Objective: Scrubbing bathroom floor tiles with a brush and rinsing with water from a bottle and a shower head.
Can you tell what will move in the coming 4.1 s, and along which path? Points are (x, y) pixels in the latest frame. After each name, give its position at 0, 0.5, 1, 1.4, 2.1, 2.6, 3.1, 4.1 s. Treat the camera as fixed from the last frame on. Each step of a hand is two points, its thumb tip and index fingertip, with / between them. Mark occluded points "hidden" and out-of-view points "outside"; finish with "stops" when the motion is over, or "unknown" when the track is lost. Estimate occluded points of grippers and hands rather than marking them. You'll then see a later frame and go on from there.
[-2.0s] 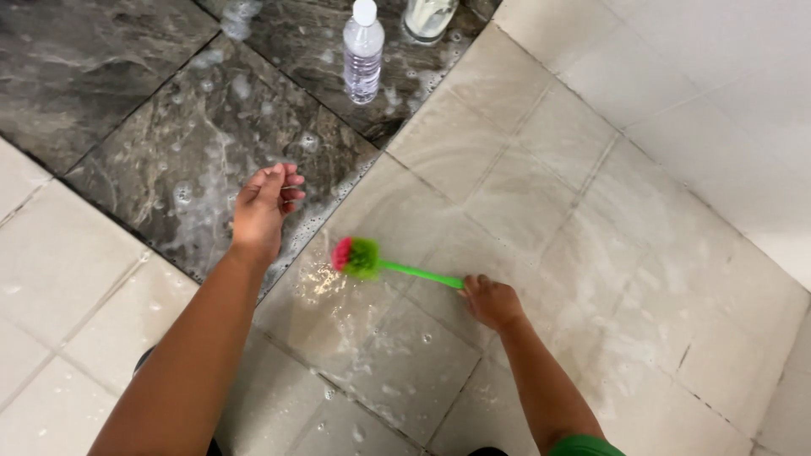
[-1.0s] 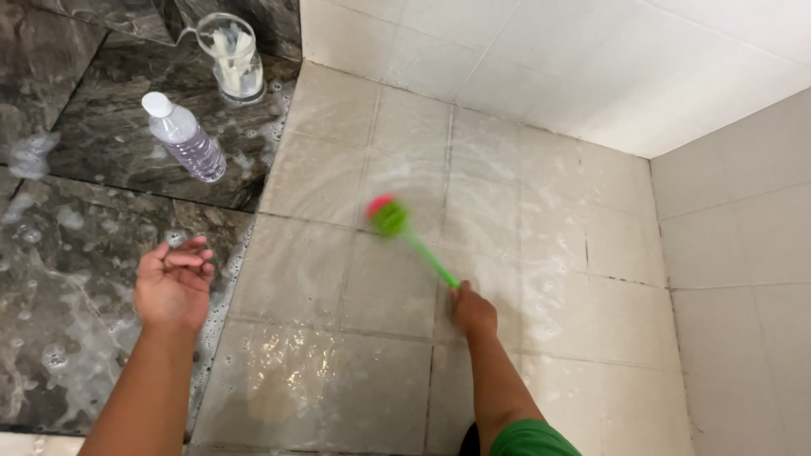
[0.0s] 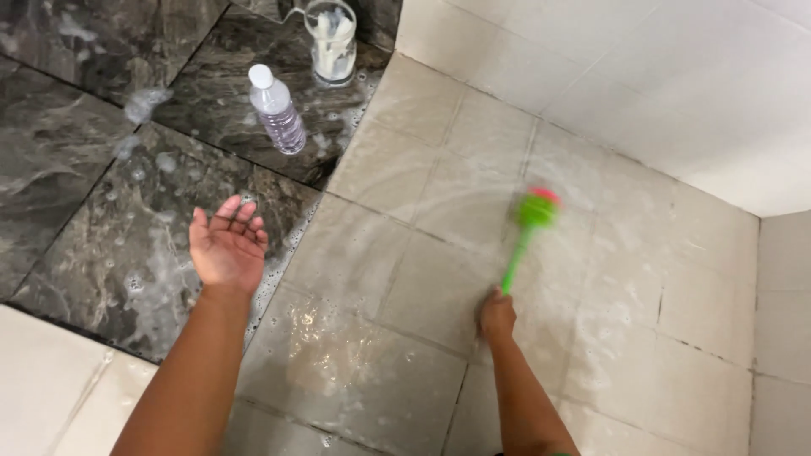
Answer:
green scrub brush with pink tip: (526, 234) (621, 238) (519, 170) (431, 151) (449, 163) (422, 212) (397, 330) (508, 254)
left hand: (192, 215)/(233, 207) (185, 227)/(223, 220) (180, 232)/(220, 224) (137, 272)/(175, 257) (152, 284)/(173, 275) (172, 258)/(194, 252) (229, 203)/(258, 199) (158, 336)/(166, 314)
right hand: (493, 288)/(492, 300) (571, 262)/(553, 272) (513, 236)/(515, 244) (475, 216)/(486, 218) (438, 234)/(449, 243) (452, 284)/(462, 287) (472, 352)/(486, 351) (504, 319)/(503, 338)

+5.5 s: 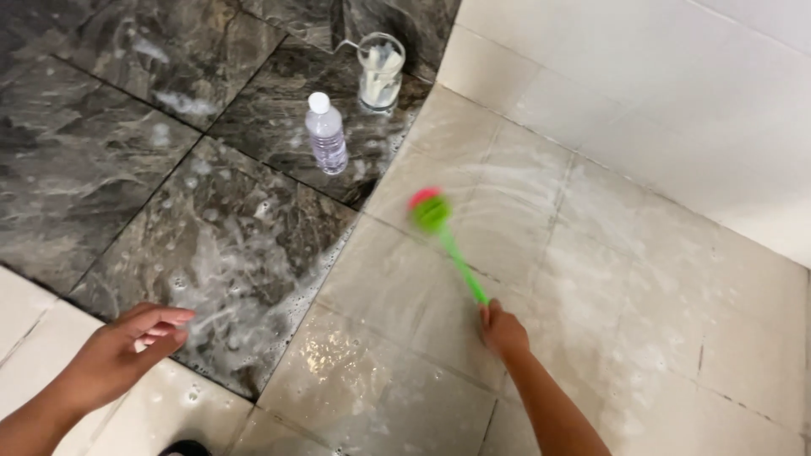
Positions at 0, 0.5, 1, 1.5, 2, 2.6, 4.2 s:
green scrub brush with pink tip: (445, 237) (363, 299) (577, 355) (495, 327) (412, 290) (423, 221) (326, 244)
left hand: (177, 339)/(186, 319) (193, 330)/(205, 312) (221, 303)/(224, 298) (239, 283)/(248, 276) (155, 303)/(169, 291) (94, 358)/(106, 343) unknown
right hand: (483, 310)/(491, 314) (447, 310)/(461, 314) (513, 392)/(511, 402) (492, 418)/(499, 426) (475, 345)/(488, 353) (442, 294)/(455, 301) unknown

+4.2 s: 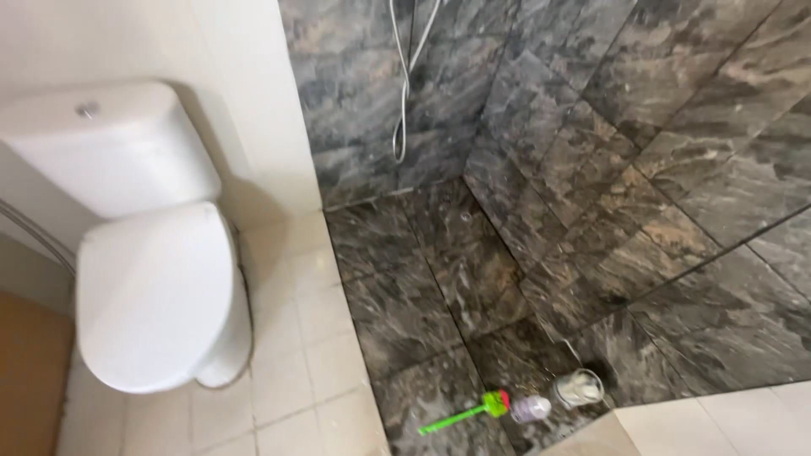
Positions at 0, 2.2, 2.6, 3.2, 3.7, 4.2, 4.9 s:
chrome handheld shower head with hose: hidden outside (548, 117) (594, 223) (565, 328) (503, 395) outside

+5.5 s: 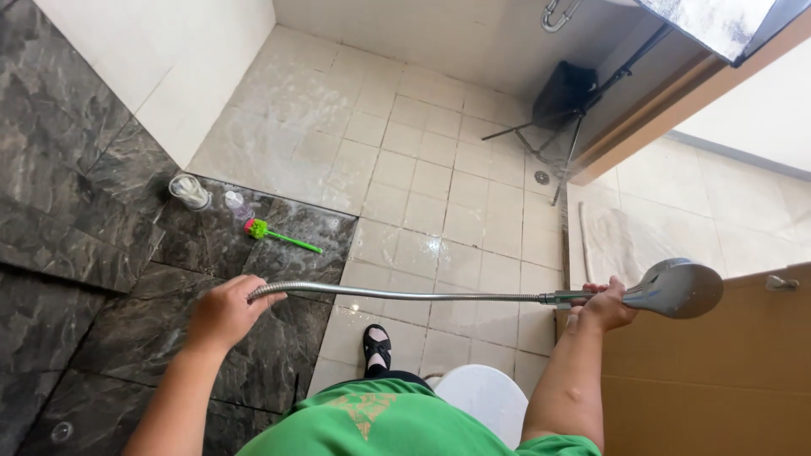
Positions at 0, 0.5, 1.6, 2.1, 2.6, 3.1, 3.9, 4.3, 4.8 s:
chrome handheld shower head with hose: (661, 291) (599, 296) (589, 261) (573, 208) (555, 179) (528, 108) (482, 57) (465, 65) (452, 85)
left hand: (280, 296)/(263, 290) (266, 299)/(246, 297) (306, 271)/(290, 268) (298, 257)/(277, 259) (289, 245)/(269, 249) (272, 206)/(248, 216) (232, 168)/(213, 178) (216, 181)/(196, 194) (201, 184)/(181, 198)
right hand: (615, 280)/(619, 283) (559, 293)/(558, 300) (555, 270)/(555, 276) (539, 225)/(539, 230) (528, 197)/(530, 202) (506, 132)/(507, 137) (461, 93)/(463, 97) (451, 97)/(453, 102) (441, 116)/(442, 120)

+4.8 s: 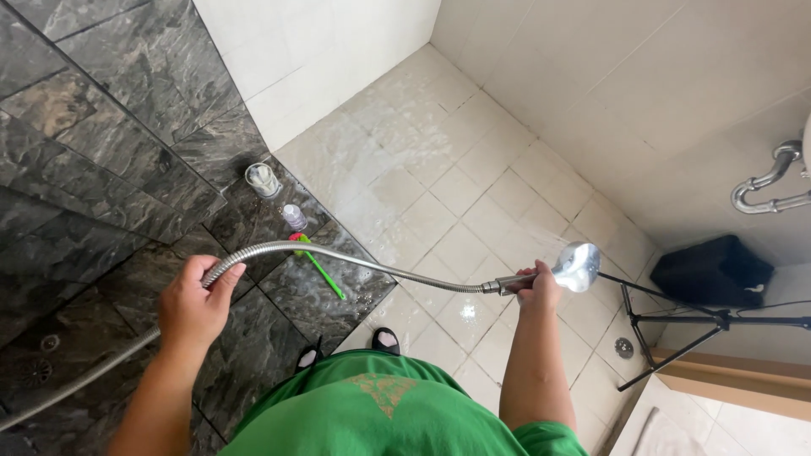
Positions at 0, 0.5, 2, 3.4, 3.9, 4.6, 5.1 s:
chrome handheld shower head with hose: (570, 270) (574, 280) (643, 255) (627, 226) (640, 221) (668, 198) (691, 191)
left hand: (240, 268)/(217, 268) (226, 283)/(204, 284) (293, 291)/(272, 283) (276, 297)/(251, 291) (292, 291)/(267, 284) (251, 296)/(224, 287) (220, 311)/(193, 302)
right hand: (542, 263)/(540, 268) (548, 268)/(545, 273) (585, 239)/(586, 243) (565, 219)/(567, 222) (576, 208)/(580, 211) (594, 184)/(595, 185) (611, 166)/(613, 168)

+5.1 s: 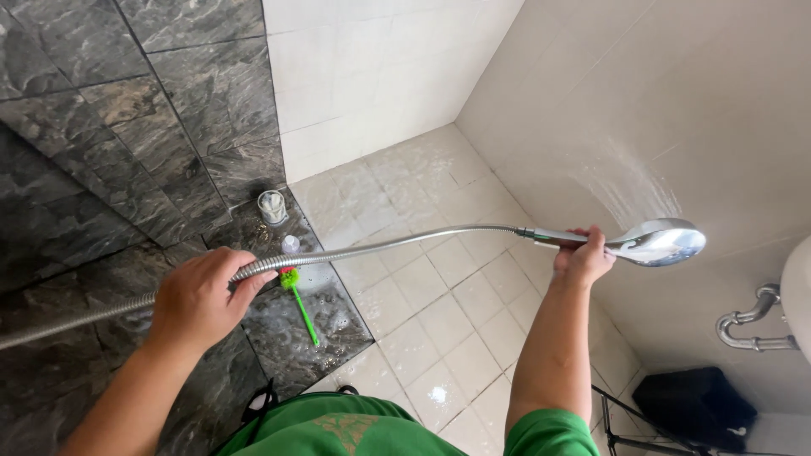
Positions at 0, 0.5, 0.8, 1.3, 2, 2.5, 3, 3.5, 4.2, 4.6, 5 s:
chrome handheld shower head with hose: (649, 244) (618, 234) (610, 218) (637, 213) (606, 239) (586, 290) (574, 295) (583, 307) (550, 329) (562, 394) (565, 396)
left hand: (268, 276)/(249, 264) (289, 304)/(272, 299) (308, 304)/(297, 297) (319, 291)/(303, 282) (269, 322)/(253, 313) (246, 310)/(233, 303) (270, 305)/(255, 298) (263, 310)/(246, 300) (163, 281)/(150, 274) (219, 287)/(212, 274) (255, 284)/(249, 273)
right hand: (594, 229)/(596, 231) (571, 226)/(573, 229) (561, 217)/(564, 219) (581, 207)/(579, 209) (561, 236)/(555, 238) (541, 283)/(539, 288) (539, 298)/(537, 302) (550, 311)/(550, 316) (536, 329)/(536, 335) (549, 388)/(551, 397) (549, 400)/(548, 407)

